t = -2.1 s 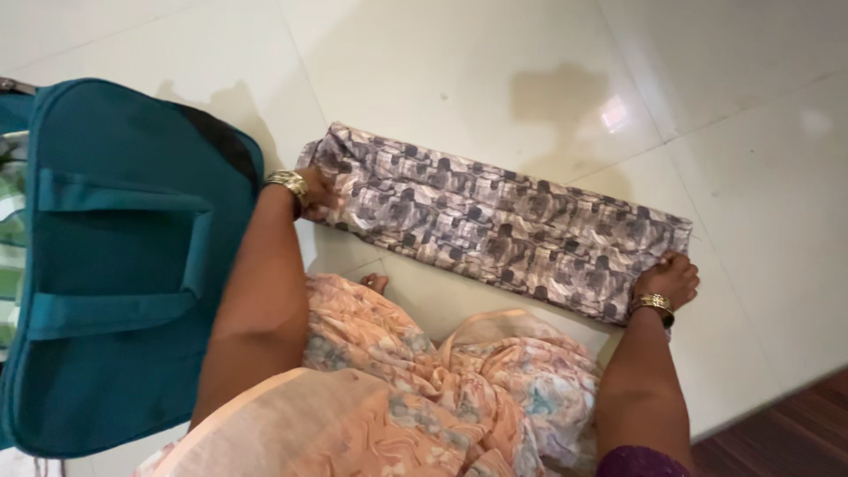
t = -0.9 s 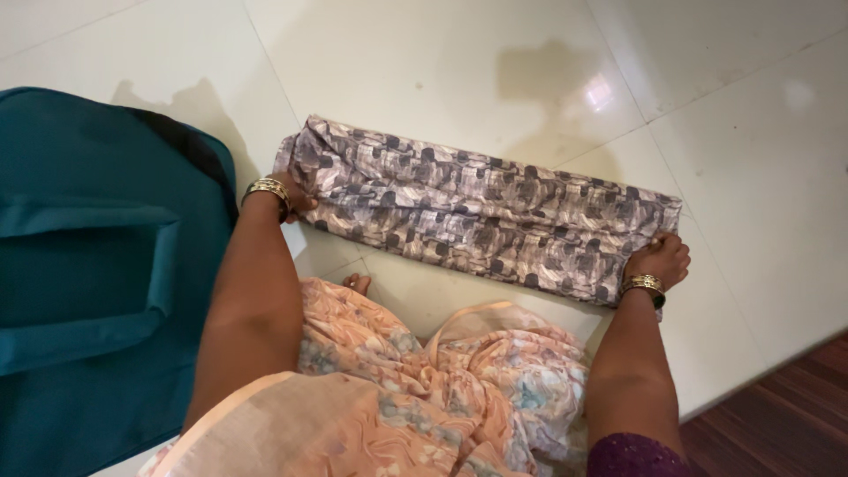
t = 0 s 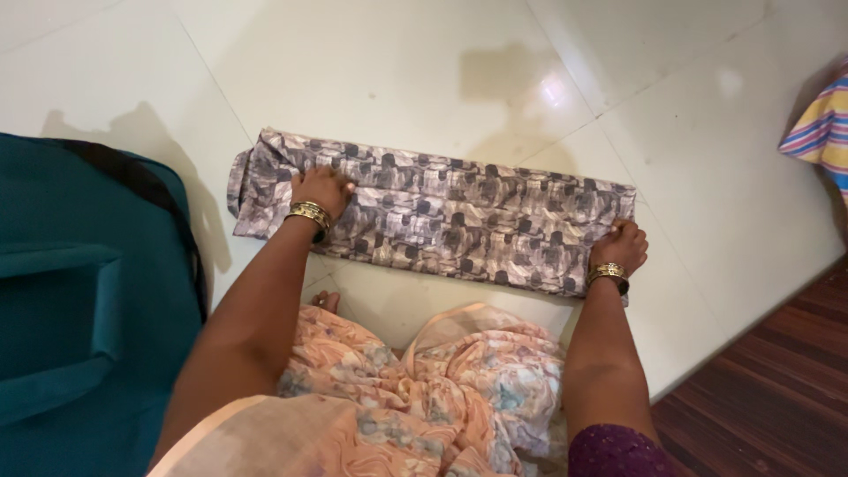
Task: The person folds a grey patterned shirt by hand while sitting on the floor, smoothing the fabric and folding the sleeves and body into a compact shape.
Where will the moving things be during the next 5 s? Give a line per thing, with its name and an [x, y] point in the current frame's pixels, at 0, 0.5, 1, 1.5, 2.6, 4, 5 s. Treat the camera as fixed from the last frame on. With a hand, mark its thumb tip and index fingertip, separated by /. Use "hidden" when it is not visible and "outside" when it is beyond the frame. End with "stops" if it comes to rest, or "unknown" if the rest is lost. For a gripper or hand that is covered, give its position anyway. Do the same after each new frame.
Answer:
grey patterned shirt: [437, 216] [431, 216] [414, 215] [403, 209] [438, 210] [437, 200] [436, 193]
left hand: [350, 185]/[346, 182] [351, 193]/[330, 189] [427, 205]/[422, 175] [422, 195]/[413, 161] [427, 196]/[418, 162] [269, 221]/[260, 223] [253, 203]/[244, 207]
right hand: [615, 232]/[616, 225] [613, 228]/[619, 227] [614, 229]/[619, 229] [612, 206]/[617, 202] [462, 196]/[475, 160] [447, 193]/[464, 159] [446, 194]/[462, 159]

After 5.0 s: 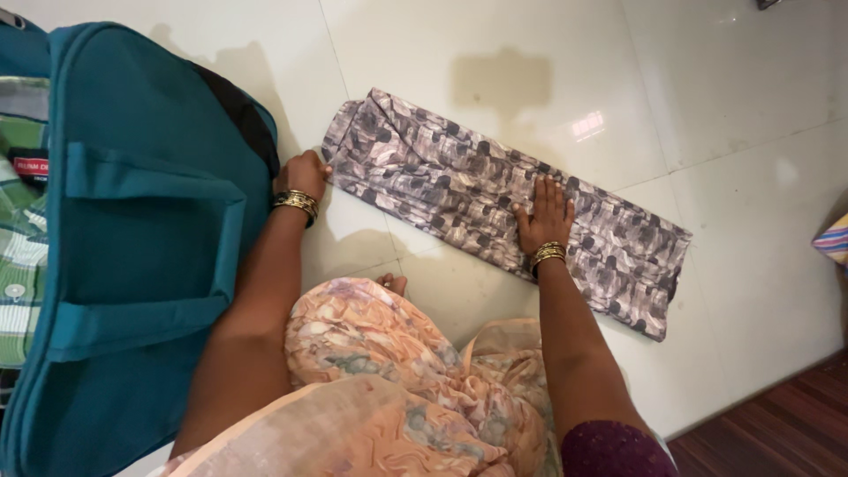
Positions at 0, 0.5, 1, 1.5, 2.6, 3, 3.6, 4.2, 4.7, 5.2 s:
left hand: [329, 167]/[319, 169] [384, 176]/[369, 172] [377, 215]/[354, 191] [342, 191]/[318, 194] [497, 273]/[508, 211] [487, 272]/[499, 210] stops
right hand: [517, 207]/[541, 178] [519, 206]/[545, 178] [517, 209]/[542, 180] [516, 210]/[542, 182] [516, 214]/[539, 186] [487, 228]/[514, 202] [565, 270]/[596, 248] [615, 280]/[649, 263] [648, 295]/[688, 284] [504, 226]/[533, 191]

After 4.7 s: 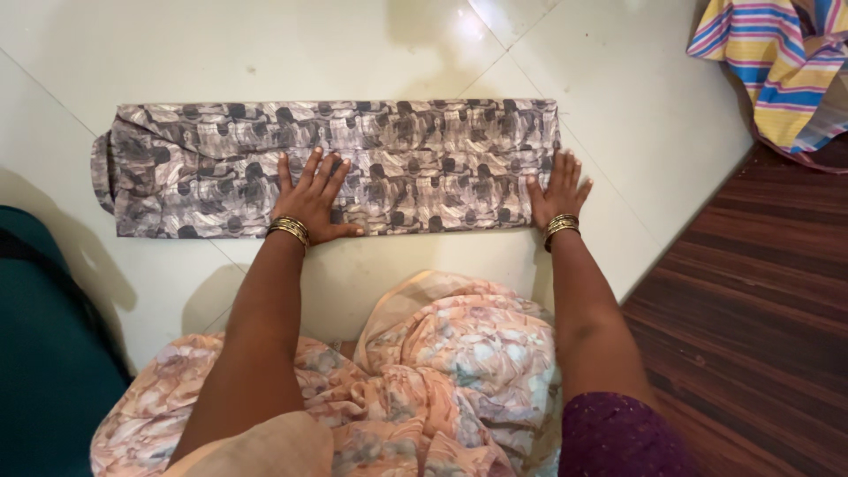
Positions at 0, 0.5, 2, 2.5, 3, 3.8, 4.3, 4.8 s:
left hand: [364, 234]/[344, 163] [363, 231]/[344, 162] [206, 138]/[169, 102] [287, 114]/[272, 91] [352, 164]/[328, 124] stops
right hand: [528, 177]/[561, 150] [352, 176]/[361, 125] [359, 190]/[368, 145] [359, 188]/[368, 144] [357, 192]/[366, 147] [364, 151]/[372, 116] [456, 131]/[472, 101] [496, 118]/[523, 91]

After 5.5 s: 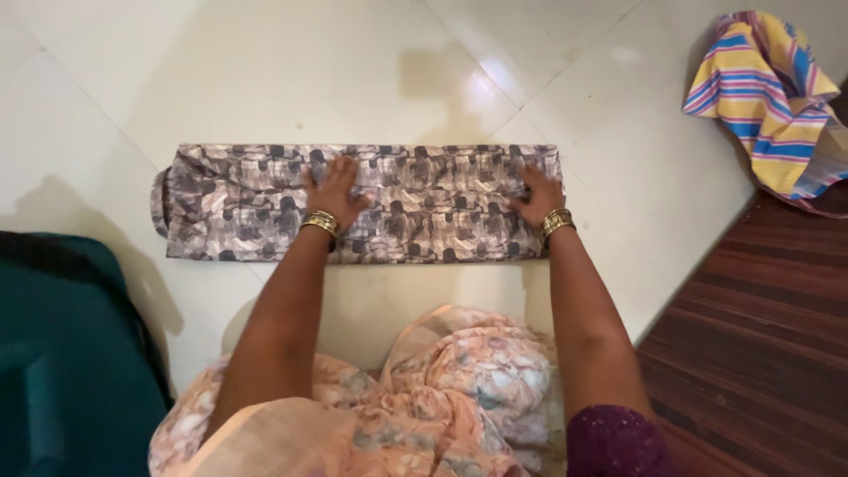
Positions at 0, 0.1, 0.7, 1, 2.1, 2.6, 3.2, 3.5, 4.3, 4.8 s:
grey patterned shirt: [363, 203] [363, 203] [376, 230] [374, 255] [369, 201] [382, 204] [376, 209] stops
left hand: [373, 196]/[359, 160] [343, 193]/[335, 163] [288, 274]/[286, 257] [309, 267]/[298, 255] [348, 260]/[351, 251] [344, 277]/[345, 267] [355, 285]/[341, 276] [345, 278]/[340, 271] [345, 264]/[325, 228] [351, 271]/[331, 233]
right hand: [509, 201]/[520, 166] [517, 208]/[519, 181] [545, 272]/[537, 264] [527, 262]/[524, 240] [571, 211]/[574, 206] [539, 205]/[541, 199] [555, 188]/[548, 183] [533, 204]/[542, 198] [435, 230]/[441, 196] [457, 228]/[478, 194]

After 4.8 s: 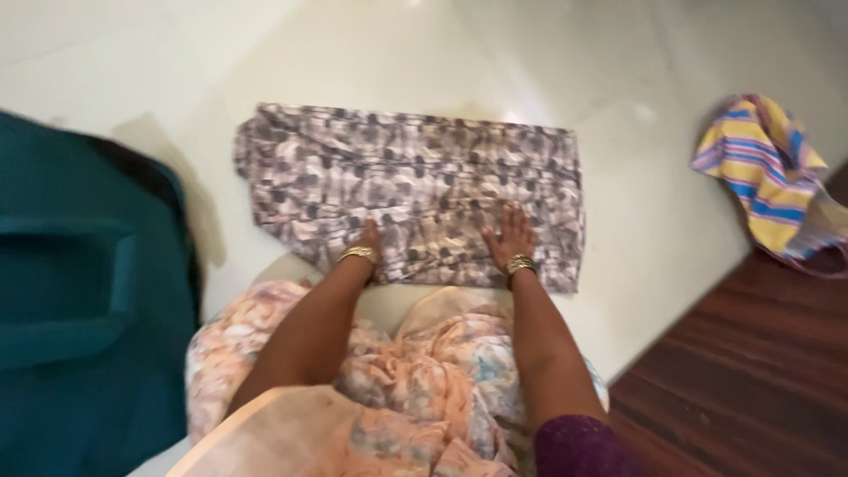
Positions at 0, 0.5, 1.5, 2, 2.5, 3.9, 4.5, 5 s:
left hand: [377, 253]/[366, 216] [277, 227]/[264, 211] [286, 220]/[278, 205] [280, 220]/[275, 215] [267, 224]/[261, 210] [409, 216]/[396, 186] stops
right hand: [483, 230]/[507, 204] [444, 263]/[452, 231] [376, 291]/[366, 265] [367, 295]/[360, 272] [378, 311]/[368, 296] [416, 240]/[412, 230] [519, 185]/[533, 171] [572, 233]/[577, 225]

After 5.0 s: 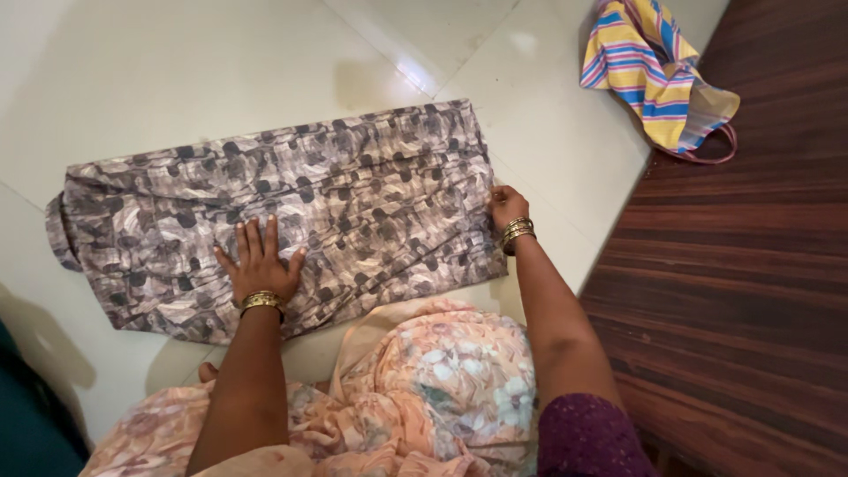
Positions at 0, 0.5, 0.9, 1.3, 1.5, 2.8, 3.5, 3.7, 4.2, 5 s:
grey patterned shirt: [289, 224] [296, 215] [292, 193] [292, 193] [292, 193] [292, 193] [292, 193] [292, 193] [292, 193] [299, 231]
left hand: [302, 251]/[271, 218] [306, 251]/[271, 216] [309, 245]/[272, 210] [306, 243]/[271, 207] [305, 244]/[272, 210] [306, 247]/[295, 205] [324, 291]/[320, 239] [323, 292]/[320, 239] [323, 302]/[324, 251] [176, 283]/[164, 253]
right hand: [490, 204]/[494, 193] [486, 202]/[496, 198] [461, 204]/[458, 192] [443, 205]/[458, 171] [443, 210]/[467, 174] [406, 149]/[420, 119] [326, 252]/[319, 209] [366, 246]/[369, 204] [467, 216]/[487, 190] [411, 266]/[399, 235]

